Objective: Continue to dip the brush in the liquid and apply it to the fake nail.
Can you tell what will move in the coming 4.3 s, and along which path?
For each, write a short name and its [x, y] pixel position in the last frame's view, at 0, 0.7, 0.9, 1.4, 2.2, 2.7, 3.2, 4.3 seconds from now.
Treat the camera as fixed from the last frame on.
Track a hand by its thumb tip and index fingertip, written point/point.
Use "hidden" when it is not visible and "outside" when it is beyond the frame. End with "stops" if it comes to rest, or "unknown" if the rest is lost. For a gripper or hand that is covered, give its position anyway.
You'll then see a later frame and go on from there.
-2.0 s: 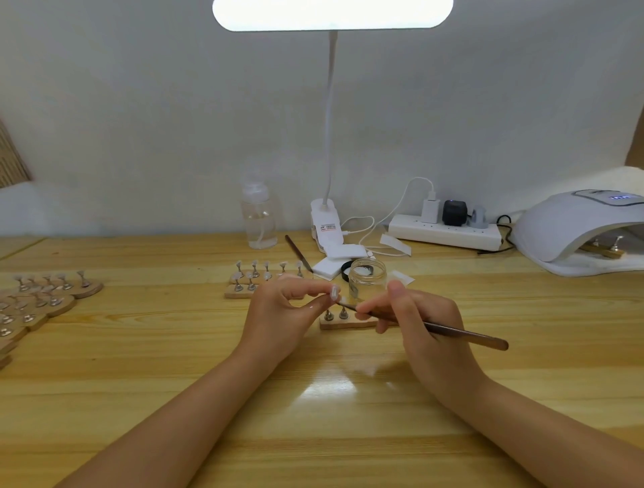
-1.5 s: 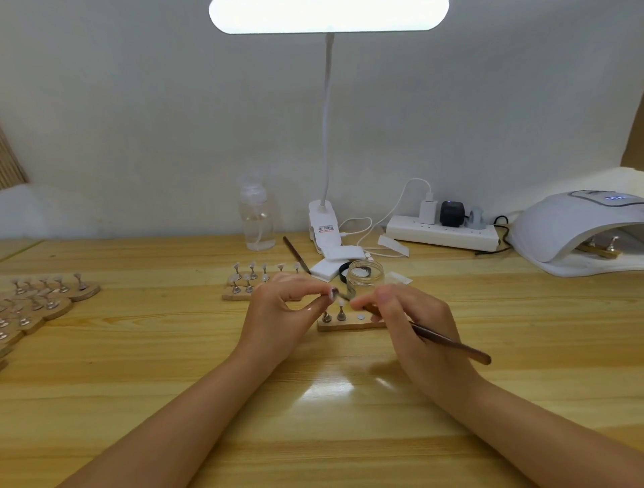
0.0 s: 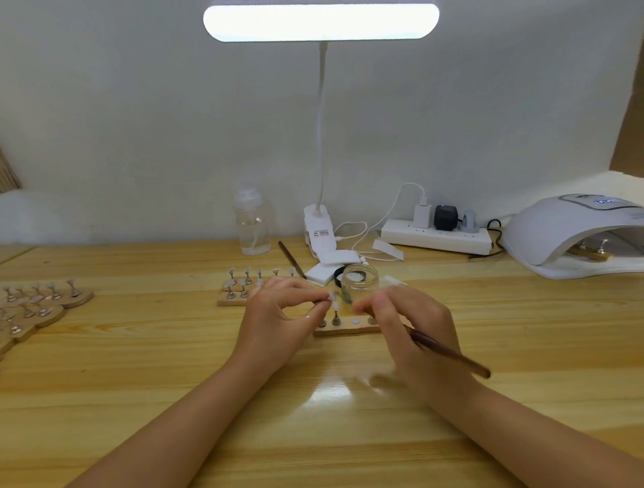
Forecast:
brown-handled nail brush: [415, 334] [385, 331] [386, 333] [394, 325] [392, 331] [404, 325] [401, 333] [427, 236]
fake nail on a metal stand: [331, 298] [343, 309] [343, 309] [354, 303] [357, 313] [350, 310] stops
fake nail on a metal stand: [371, 319] [371, 319] [371, 319] [371, 319] [371, 319] [371, 319] [370, 309] [334, 299]
left hand: [333, 302]/[338, 288] [346, 317]/[352, 296] [346, 318]/[351, 295] [358, 328]/[344, 284] [344, 331]/[344, 298] [339, 328]/[338, 296] [339, 326]/[338, 288] [337, 307]/[341, 299]
right hand: [374, 289]/[346, 303] [337, 317]/[341, 290] [337, 317]/[343, 292] [350, 310]/[351, 291] [351, 320]/[351, 298] [363, 322]/[361, 299] [362, 317]/[363, 296] [385, 223]/[375, 248]

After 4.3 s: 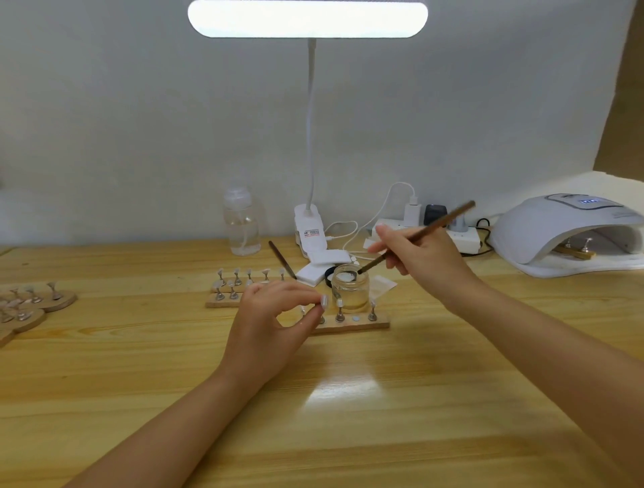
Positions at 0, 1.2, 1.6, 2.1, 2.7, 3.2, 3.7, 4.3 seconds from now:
brown-handled nail brush: [417, 236] [426, 228] [410, 316] [422, 335] [403, 333] [406, 329] [420, 329] [423, 324]
right hand: [375, 223]/[365, 248] [395, 208]/[405, 237] [366, 283]/[351, 296] [363, 285]/[349, 315] [357, 290]/[342, 307] [365, 285]/[344, 309] [371, 283]/[350, 309] [382, 279]/[357, 311]

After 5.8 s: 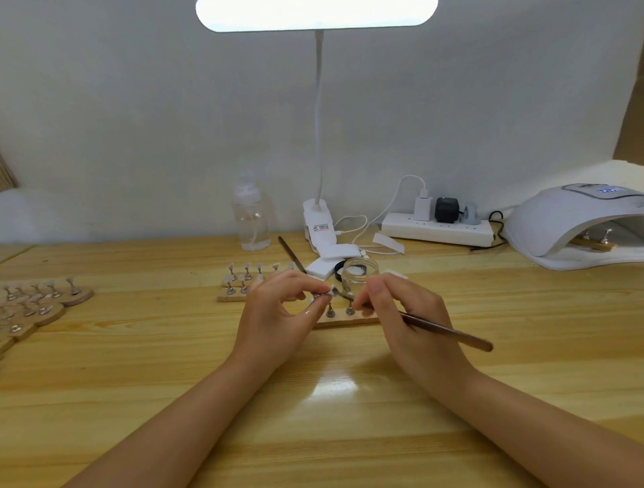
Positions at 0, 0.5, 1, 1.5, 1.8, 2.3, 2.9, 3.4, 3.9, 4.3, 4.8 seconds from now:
brown-handled nail brush: [414, 320] [415, 320] [417, 321] [419, 322] [419, 319] [427, 317] [424, 314] [425, 320] [423, 319] [416, 319] [421, 319]

